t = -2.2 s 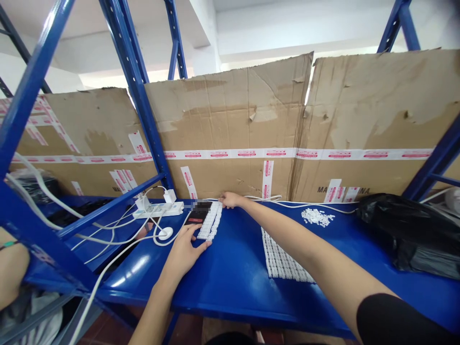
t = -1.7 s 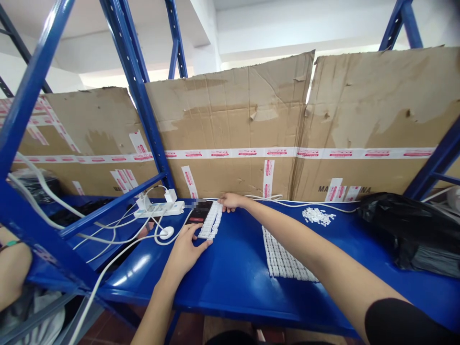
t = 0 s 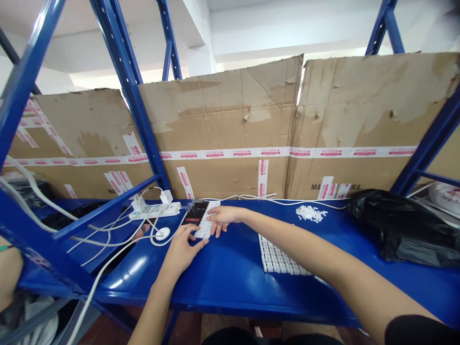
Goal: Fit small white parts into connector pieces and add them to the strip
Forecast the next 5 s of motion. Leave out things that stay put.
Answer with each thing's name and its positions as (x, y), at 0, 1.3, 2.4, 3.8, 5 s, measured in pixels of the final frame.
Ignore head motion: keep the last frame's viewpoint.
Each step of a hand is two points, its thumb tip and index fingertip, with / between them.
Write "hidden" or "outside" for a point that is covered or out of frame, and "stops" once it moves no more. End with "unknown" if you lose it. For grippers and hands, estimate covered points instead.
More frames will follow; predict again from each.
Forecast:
left hand: (205, 238)/(200, 230) (206, 242)/(202, 240) (199, 235)/(198, 229) (198, 235)/(198, 230) (275, 208)/(274, 206)
right hand: (207, 219)/(205, 219) (204, 225)/(201, 225) (212, 261)/(213, 255) (222, 203)/(220, 199) (293, 210)/(288, 204)

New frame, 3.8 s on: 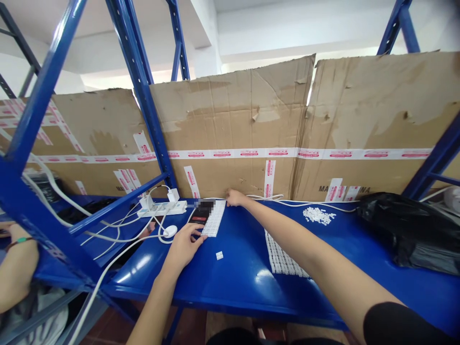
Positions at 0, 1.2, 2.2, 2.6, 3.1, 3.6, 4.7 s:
small white connector piece: hidden hidden hidden hidden (306, 220) (299, 210) (294, 210)
left hand: (206, 233)/(205, 229) (283, 208)/(282, 206) (255, 204)/(256, 203) (261, 204)/(262, 203) (266, 206)/(267, 204) (291, 213)/(289, 209) (292, 214)/(288, 209)
right hand: (228, 202)/(226, 199) (301, 211)/(295, 205) (302, 213)/(299, 213) (306, 212)/(304, 213) (301, 219)/(299, 218) (295, 217)/(291, 210) (317, 206)/(315, 208)

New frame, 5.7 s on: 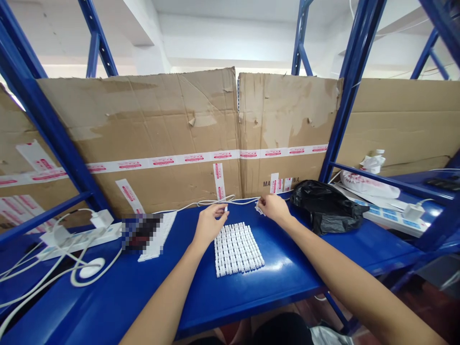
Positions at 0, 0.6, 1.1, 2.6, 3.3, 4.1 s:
small white connector piece: (226, 210) (202, 217) stops
left hand: (228, 212)/(230, 206) (201, 215)/(202, 213) (203, 222)/(199, 213) (236, 214)/(236, 211) stops
right hand: (260, 204)/(261, 206) (247, 210)/(249, 214) (246, 212)/(247, 216) (237, 215)/(231, 211) (239, 215)/(234, 215) (242, 209)/(241, 214)

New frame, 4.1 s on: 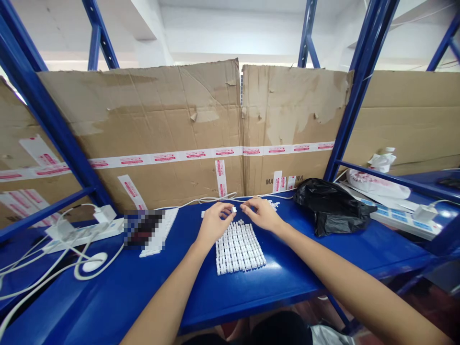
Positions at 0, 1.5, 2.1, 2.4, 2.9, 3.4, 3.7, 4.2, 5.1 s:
small white connector piece: (234, 209) (204, 217) stops
small white connector piece: hidden hidden (246, 215) (244, 212) (234, 211) (236, 209) (236, 206) (234, 208) (236, 205)
left hand: (235, 213)/(235, 208) (206, 220)/(199, 216) (204, 210)/(198, 210) (219, 207)/(216, 207) (232, 211)/(233, 207) (238, 211)/(235, 207) stops
right hand: (244, 207)/(242, 212) (246, 214)/(244, 215) (247, 211)/(246, 212) (243, 215)/(241, 211) (236, 215)/(231, 211) (238, 211)/(236, 209) (239, 211)/(237, 208) (255, 202)/(253, 202) (241, 209)/(236, 202)

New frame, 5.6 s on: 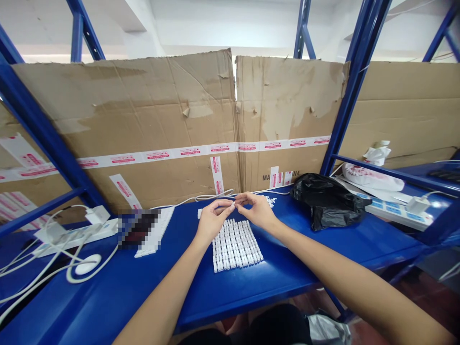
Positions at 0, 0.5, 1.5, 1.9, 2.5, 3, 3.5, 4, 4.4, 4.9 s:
small white connector piece: (234, 203) (207, 202) (200, 219) stops
small white connector piece: hidden hidden hidden (233, 221) (240, 210) (232, 207) stops
left hand: (236, 207)/(233, 204) (211, 202)/(208, 200) (200, 222)/(194, 212) (202, 210)/(195, 206) (220, 204)/(221, 204) (231, 207)/(231, 204) (231, 207)/(231, 205) (234, 212)/(231, 206) (235, 211)/(232, 200) (235, 212)/(234, 201)
right hand: (236, 206)/(234, 200) (255, 199)/(252, 198) (247, 205)/(246, 205) (240, 216)/(231, 218) (240, 211)/(236, 208) (235, 210)/(230, 203) (237, 208)/(233, 208) (252, 197)/(250, 197) (243, 202)/(243, 207) (237, 209)/(238, 215)

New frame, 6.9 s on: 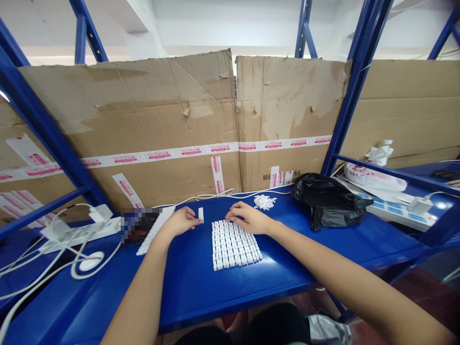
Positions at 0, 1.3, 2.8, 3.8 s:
small white connector piece: (227, 220) (230, 205) (230, 209) (199, 227)
left hand: (203, 221)/(195, 217) (229, 207)/(230, 206) (231, 212)/(233, 205) (205, 223)/(196, 224)
right hand: (235, 217)/(227, 221) (234, 207)/(229, 204) (236, 211)/(229, 203) (253, 198)/(253, 200)

